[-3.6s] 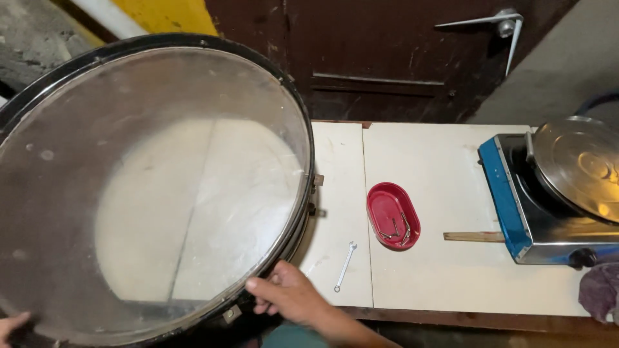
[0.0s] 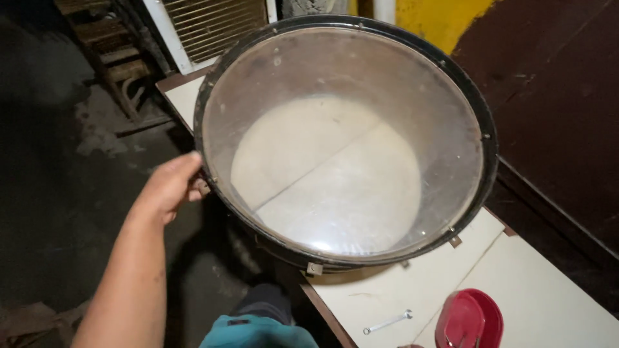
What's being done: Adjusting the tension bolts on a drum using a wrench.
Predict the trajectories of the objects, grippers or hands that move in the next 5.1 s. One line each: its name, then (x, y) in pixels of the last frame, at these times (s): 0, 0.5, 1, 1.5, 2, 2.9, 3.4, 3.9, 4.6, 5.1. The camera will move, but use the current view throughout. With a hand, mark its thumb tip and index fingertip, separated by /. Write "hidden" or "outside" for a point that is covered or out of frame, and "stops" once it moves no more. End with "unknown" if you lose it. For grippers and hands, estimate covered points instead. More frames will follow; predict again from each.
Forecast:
black drum with clear head: (345, 145) (351, 147) (348, 147) (347, 150) (344, 148) (341, 161) (357, 166) (342, 159) (332, 141) (333, 145)
small silver wrench: (388, 323) (388, 323) (388, 323) (388, 323) (388, 323) outside outside (360, 318) (370, 324) (395, 336)
left hand: (202, 159)/(206, 161) (214, 177)/(212, 188) (216, 172)/(204, 195) (218, 173)/(200, 195) (226, 183)/(207, 161) (304, 260)/(309, 249) (344, 276)/(347, 265) (348, 294)/(349, 270) (339, 257)/(355, 267) (340, 258)/(365, 257)

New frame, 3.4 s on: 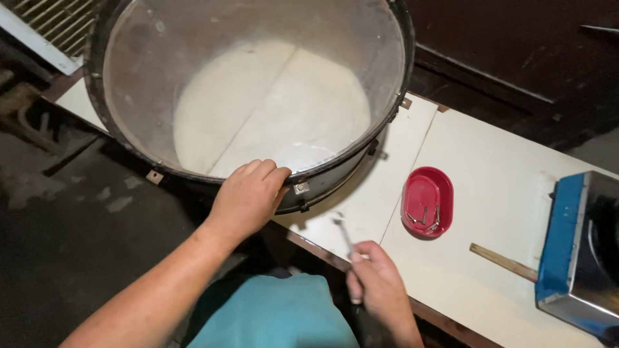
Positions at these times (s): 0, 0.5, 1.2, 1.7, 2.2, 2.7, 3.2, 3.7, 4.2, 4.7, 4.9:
black drum with clear head: (250, 77) (233, 76) (218, 63) (221, 67) (225, 75) (223, 79) (224, 78) (222, 80) stops
small silver wrench: (349, 246) (308, 218) (322, 219) (339, 214) (290, 213) (304, 219) (316, 216) (283, 208) (290, 195) (283, 198) (312, 219)
left hand: (284, 190)/(282, 179) (291, 202)/(285, 182) (264, 171)/(281, 173) (264, 171)/(287, 161) (260, 182)/(292, 163) (265, 184)/(292, 163) (261, 181)/(291, 161) (265, 184)/(291, 161) stops
right hand: (353, 256)/(349, 260) (311, 231)/(310, 240) (328, 234)/(324, 237) (348, 229)/(345, 242) (290, 232)/(282, 240) (309, 238)/(300, 240) (325, 232)/(320, 245) (282, 224)/(274, 227) (272, 211)/(274, 205) (283, 209)/(271, 224) (322, 233)/(311, 234)

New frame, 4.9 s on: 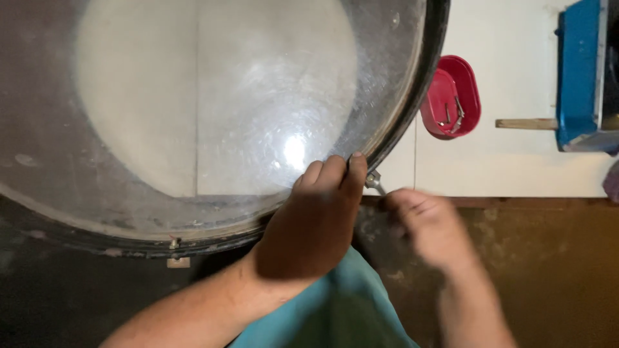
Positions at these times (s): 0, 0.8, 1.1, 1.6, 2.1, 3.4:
small silver wrench: (385, 196) (361, 227) (352, 219) (393, 199) (401, 224) (395, 195)
left hand: (343, 201)/(359, 157) (332, 212)/(361, 161) (339, 211)/(362, 157) (333, 202)/(359, 161) (331, 201)/(362, 162) (341, 200)/(360, 158)
right hand: (395, 201)/(382, 206) (359, 232)/(355, 237) (350, 222)/(345, 228) (395, 200)/(389, 203) (416, 215)/(393, 223) (397, 195)/(394, 201)

